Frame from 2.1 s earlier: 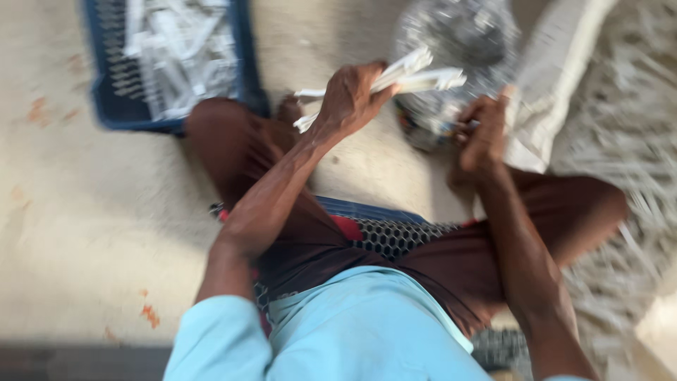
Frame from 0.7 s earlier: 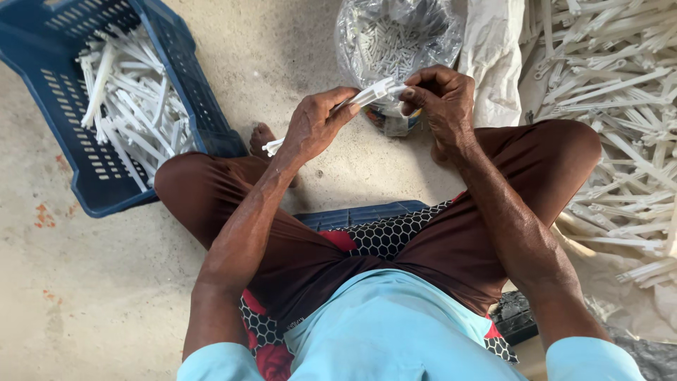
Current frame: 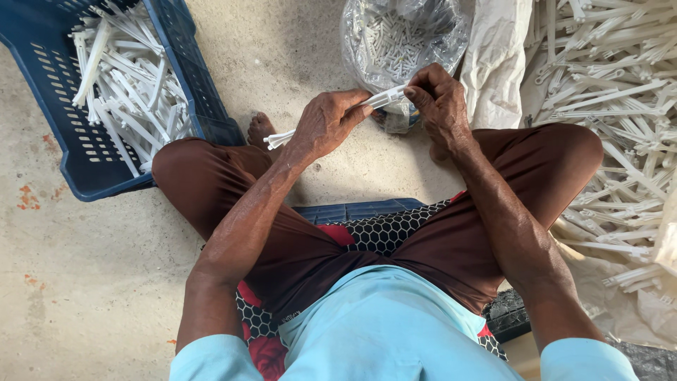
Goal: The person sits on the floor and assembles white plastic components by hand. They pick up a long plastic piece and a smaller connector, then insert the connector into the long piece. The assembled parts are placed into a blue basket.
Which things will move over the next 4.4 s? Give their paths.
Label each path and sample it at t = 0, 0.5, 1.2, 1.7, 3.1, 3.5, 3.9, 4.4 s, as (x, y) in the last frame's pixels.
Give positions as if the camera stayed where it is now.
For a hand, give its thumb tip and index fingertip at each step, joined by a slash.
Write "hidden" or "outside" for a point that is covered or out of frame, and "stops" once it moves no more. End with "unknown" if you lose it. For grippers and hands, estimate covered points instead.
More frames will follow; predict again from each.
long white plastic piece: (344, 113) (347, 114) (341, 115) (336, 118) (333, 117) stops
left hand: (372, 111)/(372, 109) (374, 111)/(371, 111) (372, 111)/(371, 109) (371, 112)/(369, 110) (369, 116)/(367, 112) (369, 116)/(362, 117) (369, 118)/(359, 118) (368, 115)/(360, 110)
right hand: (406, 88)/(413, 87) (405, 82)/(414, 99) (418, 76)/(417, 97) (414, 81)/(417, 101) (407, 86)/(415, 109) (406, 83)/(411, 109) (400, 97)/(410, 106) (405, 93)/(411, 99)

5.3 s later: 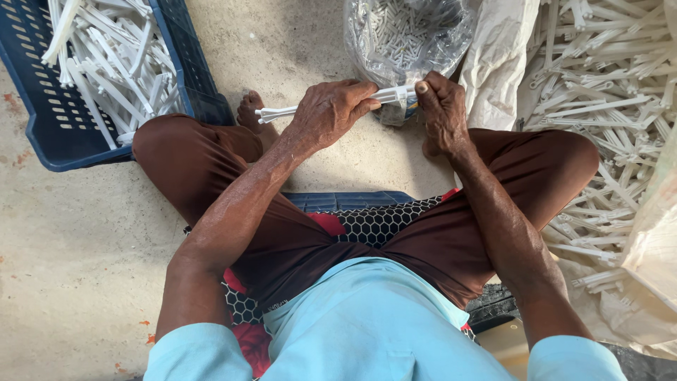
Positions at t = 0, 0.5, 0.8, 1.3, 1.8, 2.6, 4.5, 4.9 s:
left hand: (377, 109)/(371, 100) (378, 110)/(372, 102) (378, 108)/(371, 101) (379, 109)/(372, 105) (379, 110)/(370, 107) (377, 109)/(365, 109) outside (277, 47)/(260, 18)
right hand: (421, 83)/(422, 102) (419, 86)/(420, 105) (426, 85)/(429, 100) (423, 86)/(427, 101) (422, 87)/(424, 103) (415, 83)/(419, 107) (440, 75)/(442, 82) (595, 159)/(579, 162)

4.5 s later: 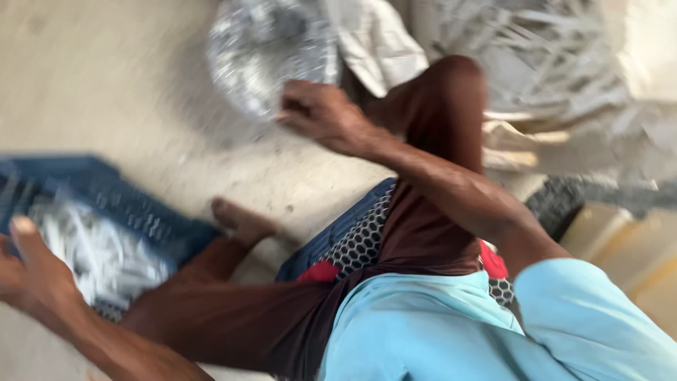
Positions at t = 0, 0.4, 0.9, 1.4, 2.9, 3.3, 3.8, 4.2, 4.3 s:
thin dark strip: hidden (440, 86) (440, 86) (442, 72) (441, 180) (462, 185) stops
left hand: (32, 223)/(18, 226) (163, 184)/(137, 172) (151, 172)/(128, 164) (146, 171)/(121, 167) (170, 159)/(151, 145) (198, 166)/(183, 147) (201, 180)/(187, 159) (194, 187)/(178, 166) (193, 188)/(177, 167)
right hand: (285, 109)/(293, 109) (487, 45)/(479, 55) (448, 83)/(449, 71) (459, 78)/(455, 71) (448, 205)/(454, 204) (444, 123)/(448, 124) unknown

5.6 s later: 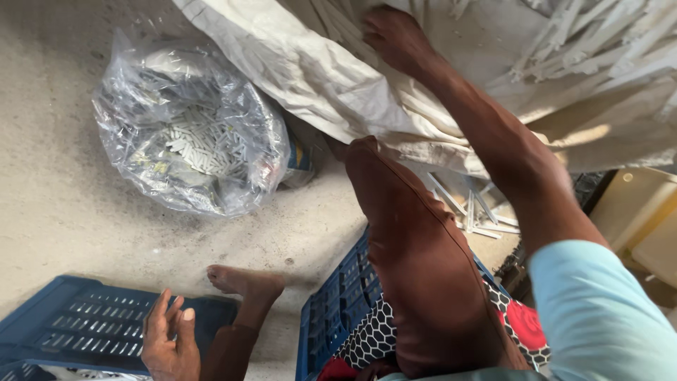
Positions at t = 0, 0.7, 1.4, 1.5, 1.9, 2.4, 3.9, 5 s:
bundle of long white plastic pieces: hidden (395, 22) (438, 54) (370, 104) (164, 351) (176, 351) (196, 288) (97, 369)
long white plastic piece: hidden hidden hidden hidden hidden (201, 346) (207, 283) (112, 340)
left hand: (188, 307)/(166, 292) (189, 314)/(164, 298) (190, 323)/(161, 302) (195, 329)/(170, 302) (171, 370)/(173, 313) (189, 357)/(182, 327) (194, 296)/(203, 267) (122, 359)/(121, 348)
right hand: (364, 41)/(370, 27) (391, 35)/(399, 9) (449, 136)/(418, 127) (402, 184)/(377, 173) (223, 380)/(220, 359) outside/(238, 353) (241, 286)/(212, 295) (263, 123)/(246, 115)

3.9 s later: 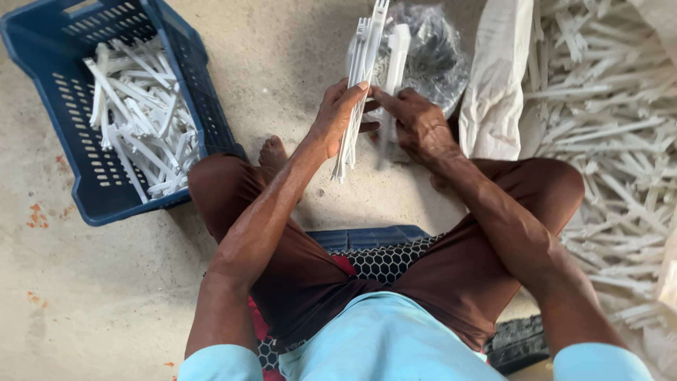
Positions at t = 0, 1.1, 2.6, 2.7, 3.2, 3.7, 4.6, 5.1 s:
bundle of long white plastic pieces: (359, 90) (278, 39) (328, 76) (329, 73) (345, 76) (350, 77) (352, 83) (352, 84)
long white plastic piece: (392, 90) (310, 41) (348, 76) (348, 75) (361, 87) (364, 95) (370, 100) (368, 101)
handful of small white connectors: hidden hidden (474, 68) (476, 62) (468, 70) (478, 66) (469, 78) (460, 80)
small white connector: hidden hidden hidden (464, 47) (450, 45) (441, 63) (429, 78) (428, 81)
left hand: (366, 88)/(372, 88) (307, 54)/(301, 52) (342, 79)/(338, 72) (343, 79)/(339, 71) (359, 89)/(357, 80) (368, 93)/(361, 80) (371, 98)/(363, 89) (369, 101)/(360, 89)
right hand: (398, 117)/(376, 101) (402, 99)/(399, 84) (477, 50)/(475, 46) (476, 53)/(473, 45) (464, 36)/(462, 42) (452, 65)/(457, 61) (432, 79)/(436, 73) (431, 80)/(436, 78)

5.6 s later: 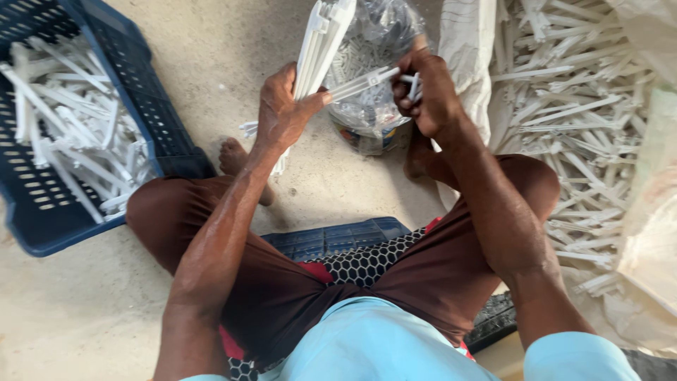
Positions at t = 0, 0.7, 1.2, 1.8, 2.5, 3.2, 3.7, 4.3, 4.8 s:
handful of small white connectors: (414, 87) (430, 81) (428, 70) hidden hidden hidden hidden hidden hidden
right hand: (413, 49)/(402, 76) (438, 43)/(430, 57) (394, 70)/(399, 66) (386, 69)/(397, 87) (386, 77)/(393, 93) (390, 70)/(393, 93) (392, 71)/(397, 94) (386, 78)/(398, 90) (389, 76)/(399, 90)

